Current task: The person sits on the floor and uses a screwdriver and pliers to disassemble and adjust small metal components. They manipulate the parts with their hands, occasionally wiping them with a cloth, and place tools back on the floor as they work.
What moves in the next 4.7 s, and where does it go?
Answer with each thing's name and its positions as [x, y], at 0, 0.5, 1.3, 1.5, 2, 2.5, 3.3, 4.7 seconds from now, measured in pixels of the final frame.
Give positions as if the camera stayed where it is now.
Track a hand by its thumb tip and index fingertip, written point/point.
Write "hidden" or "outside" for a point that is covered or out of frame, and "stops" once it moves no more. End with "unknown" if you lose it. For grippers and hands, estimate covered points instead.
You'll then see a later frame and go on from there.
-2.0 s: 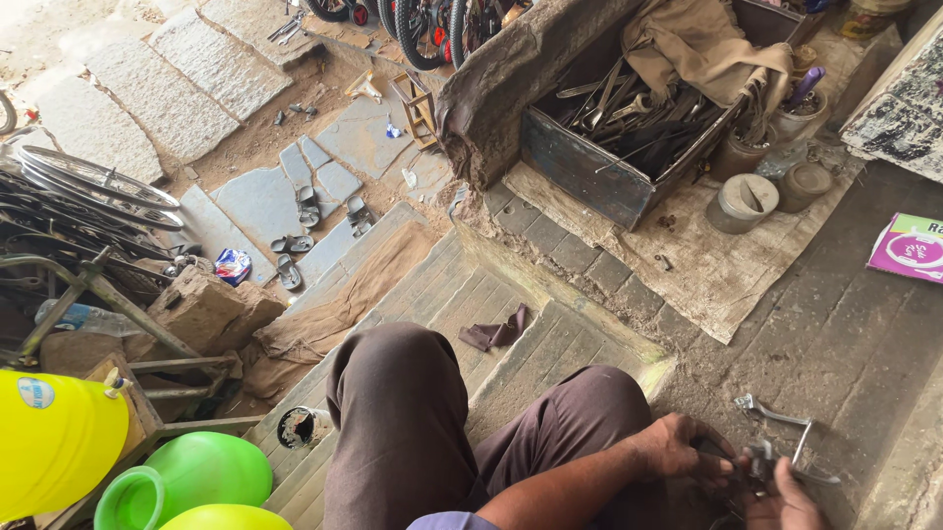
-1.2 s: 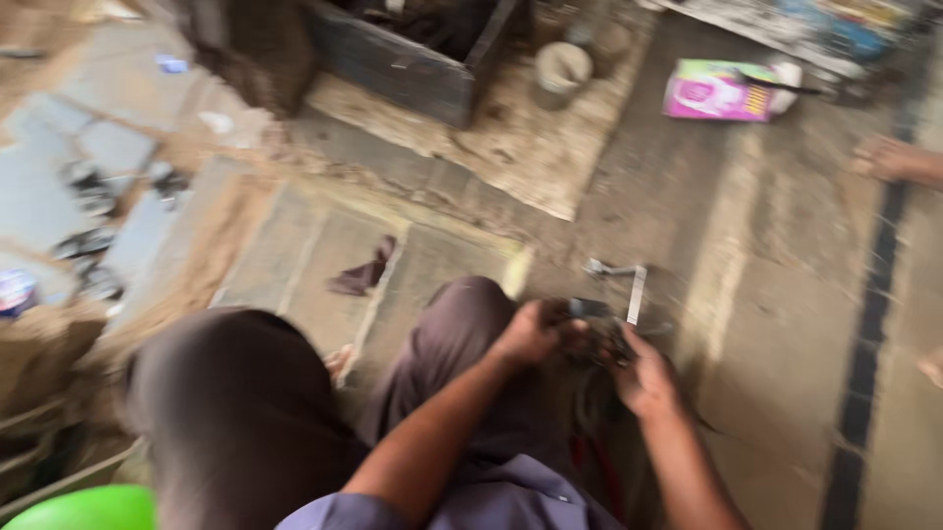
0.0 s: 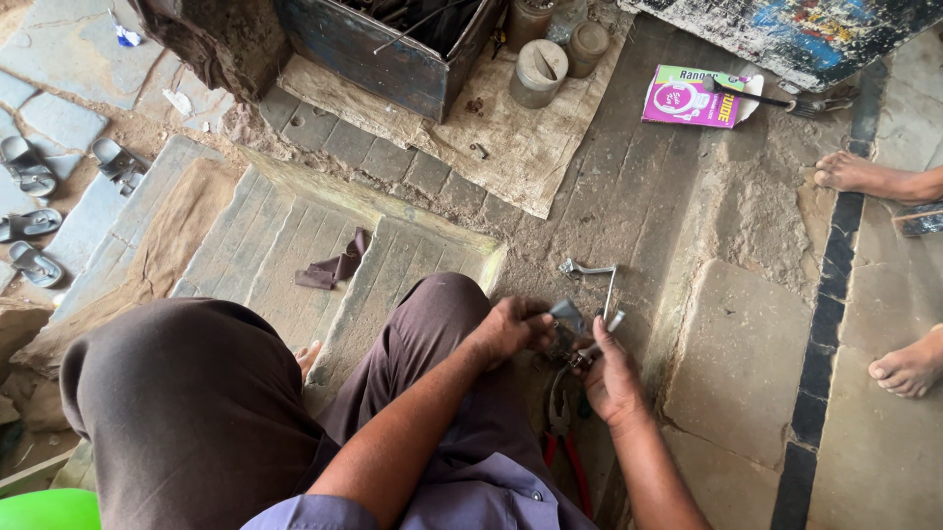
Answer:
silver brake lever: [604, 333] [600, 328] [619, 324] [628, 327] [621, 324] [618, 329] [618, 339] [622, 336]
grey plastic lever housing: [567, 314] [562, 318] [592, 313] [600, 314] [593, 318] stops
left hand: [549, 317]/[555, 307] [542, 303]/[550, 295] [569, 298]/[566, 309] [579, 305]/[576, 299] [575, 300]/[567, 293] [566, 295]/[561, 326] [567, 296]/[559, 322] [570, 303]/[561, 291]
right hand: [600, 328]/[586, 332] [575, 331]/[571, 334] [595, 342]/[603, 340] [601, 323]/[597, 332] [604, 328]/[594, 332] [591, 341]/[600, 338] [597, 351]/[611, 350] [594, 342]/[595, 341]

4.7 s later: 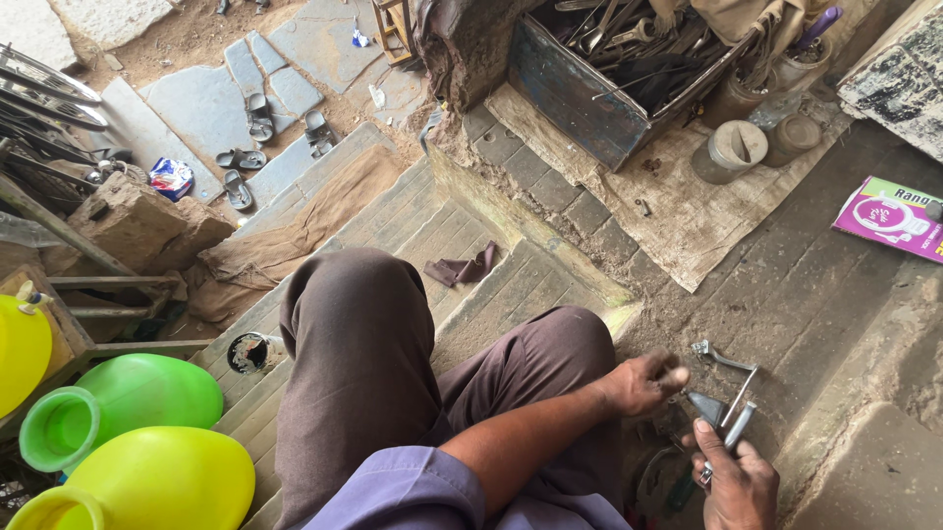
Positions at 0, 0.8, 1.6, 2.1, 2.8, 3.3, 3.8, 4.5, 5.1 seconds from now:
silver brake lever: [732, 434] [725, 430] [734, 435] [717, 422] [729, 444] [724, 436] [729, 429] [728, 440] [710, 432]
grey plastic lever housing: [707, 406] [695, 406] [707, 407] [698, 409] [604, 257] hidden hidden [400, 145] [400, 145]
left hand: [686, 378]/[676, 363] [680, 366]/[687, 376] [693, 378]/[682, 391] [697, 389]/[681, 398] [582, 256]/[578, 239] [455, 334]/[447, 338] [526, 264]/[528, 264] [673, 447]/[685, 420] [668, 429]/[688, 417]
right hand: [700, 427]/[698, 427] [693, 426]/[692, 426] [703, 427]/[700, 428] [698, 422]/[689, 430] [725, 433]/[702, 441] [720, 423]/[697, 433] [732, 414]/[711, 433] [745, 418]/[728, 427] [720, 415]/[701, 431]

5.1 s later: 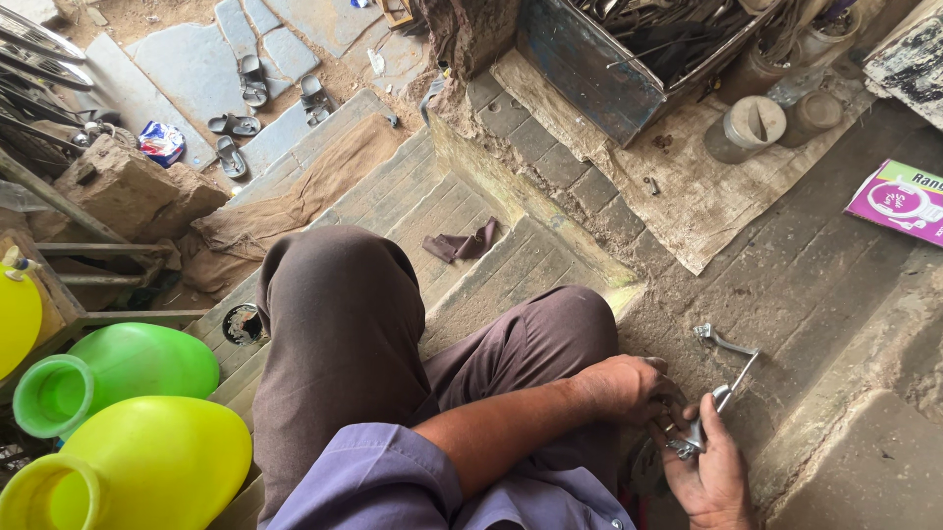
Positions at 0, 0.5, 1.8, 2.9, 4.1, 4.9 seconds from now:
silver brake lever: [703, 418] [707, 417] [687, 315] stops
left hand: [661, 414]/[681, 403] [657, 417]/[676, 410] [659, 390]/[660, 379] [659, 362]/[663, 358] [651, 365]/[653, 361] [646, 380]/[648, 378]
right hand: [714, 402]/[694, 417] [715, 399]/[697, 414] [665, 404]/[665, 389] [687, 401]/[685, 389] [667, 379]/[671, 371] [671, 371]/[656, 393]

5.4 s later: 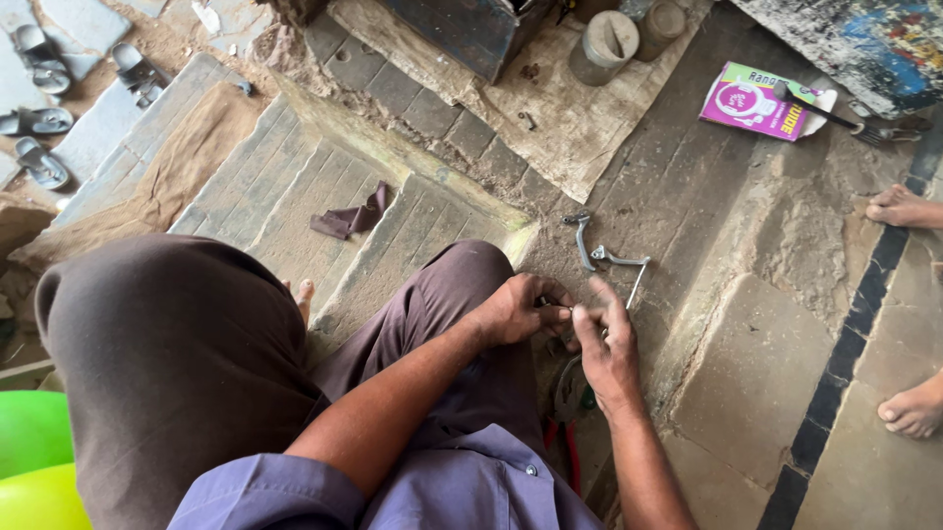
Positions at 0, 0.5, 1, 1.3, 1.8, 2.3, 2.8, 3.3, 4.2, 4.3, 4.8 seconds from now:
small metal bolt: [570, 309] [578, 311] [586, 312] [588, 313] [593, 303] [597, 294] [601, 311] [562, 301] [561, 126] stops
left hand: [567, 316]/[569, 313] [576, 320]/[577, 309] [589, 317]/[591, 304] [591, 316]/[594, 302] [593, 312]/[594, 301] [591, 294]/[590, 297] [596, 320]/[595, 308] [561, 307]/[581, 292] [578, 308]/[580, 270] [574, 303]/[566, 251] [567, 297]/[562, 251]
right hand: [581, 302]/[589, 277] [592, 297]/[582, 294] [598, 301]/[600, 277] [601, 302]/[599, 283] [607, 299]/[606, 278] [647, 302]/[668, 261] [608, 302]/[608, 282] [600, 280]/[597, 274] [591, 299]/[590, 295] [602, 279]/[603, 278] [589, 274]/[603, 263]

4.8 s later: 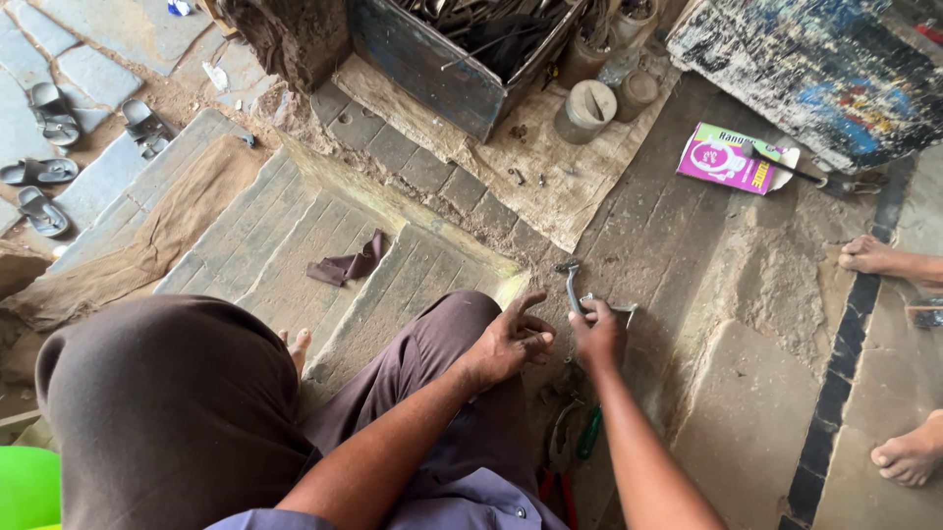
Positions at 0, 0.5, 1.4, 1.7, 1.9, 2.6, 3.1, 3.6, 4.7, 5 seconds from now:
green-handled screwdriver: [595, 412] [595, 412] [595, 412] [610, 371] [590, 382] [581, 392] [590, 360] [572, 407] stops
red-handled pliers: [556, 473] [556, 473] [556, 473] [556, 473] [556, 473] [556, 473] [556, 473] [556, 473] [604, 421] [616, 408]
silver brake lever: [572, 290] [587, 285] [615, 281] stops
dark grey brake lever with bracket: [561, 386] [561, 386] [561, 386] [561, 386] [561, 386] [550, 370] [540, 345] [503, 301] [517, 379] [527, 393]
left hand: [548, 338]/[544, 293] [549, 335]/[549, 300] [546, 331]/[549, 301] [541, 326]/[544, 298] [540, 326]/[544, 299] [540, 328]/[543, 302] [546, 376]/[550, 340] [538, 317]/[540, 303] [570, 330]/[576, 318] [571, 339]/[580, 326]
right hand: [571, 316]/[584, 306] [592, 306]/[599, 306] [603, 354]/[613, 361] [624, 362]/[620, 368] [585, 370]/[583, 377] [558, 398]/[571, 388] [567, 367]/[578, 358] [608, 402]/[629, 382] [557, 387]/[570, 358] [584, 398]/[590, 367]

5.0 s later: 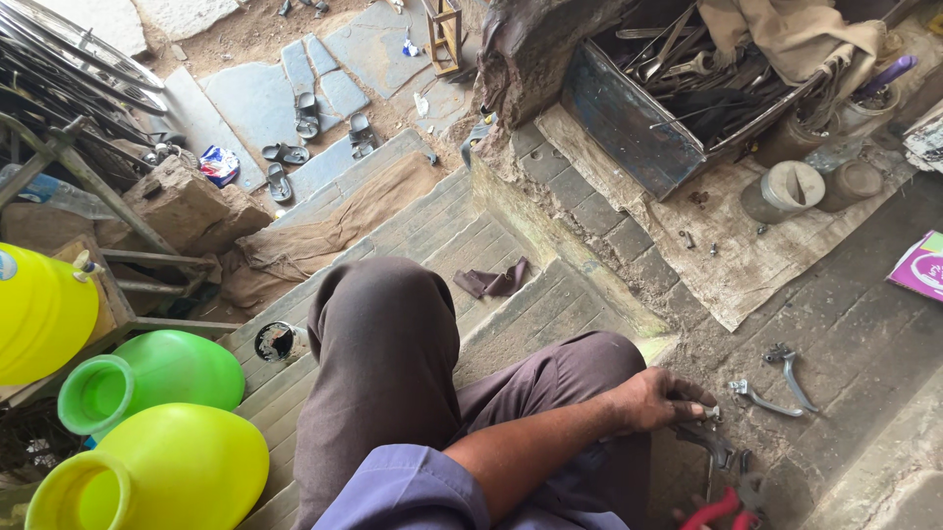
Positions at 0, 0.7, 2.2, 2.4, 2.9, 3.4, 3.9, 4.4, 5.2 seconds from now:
red-handled pliers: [735, 503] [740, 451] [681, 458] [681, 460] [682, 462] [683, 455] [684, 457] [704, 475] [674, 471]
dark grey brake lever with bracket: [704, 434] [714, 396] [694, 384] [693, 384] [693, 376] [697, 376] [694, 384] [695, 380] [690, 390]
left hand: [698, 413]/[710, 404] [700, 414]/[703, 394] [670, 394]/[680, 391] [670, 394]/[682, 391] [668, 386]/[680, 383] [668, 387]/[676, 384] [668, 393]/[677, 389] [670, 390]/[676, 383] [671, 404]/[676, 392]
right hand: [684, 482]/[697, 453] [698, 493]/[713, 468] [720, 525]/[666, 504] outside/[676, 516] [708, 529]/[658, 505] [720, 523]/[662, 498] [730, 528]/[674, 507] [693, 529]/[670, 519] [654, 518]/outside

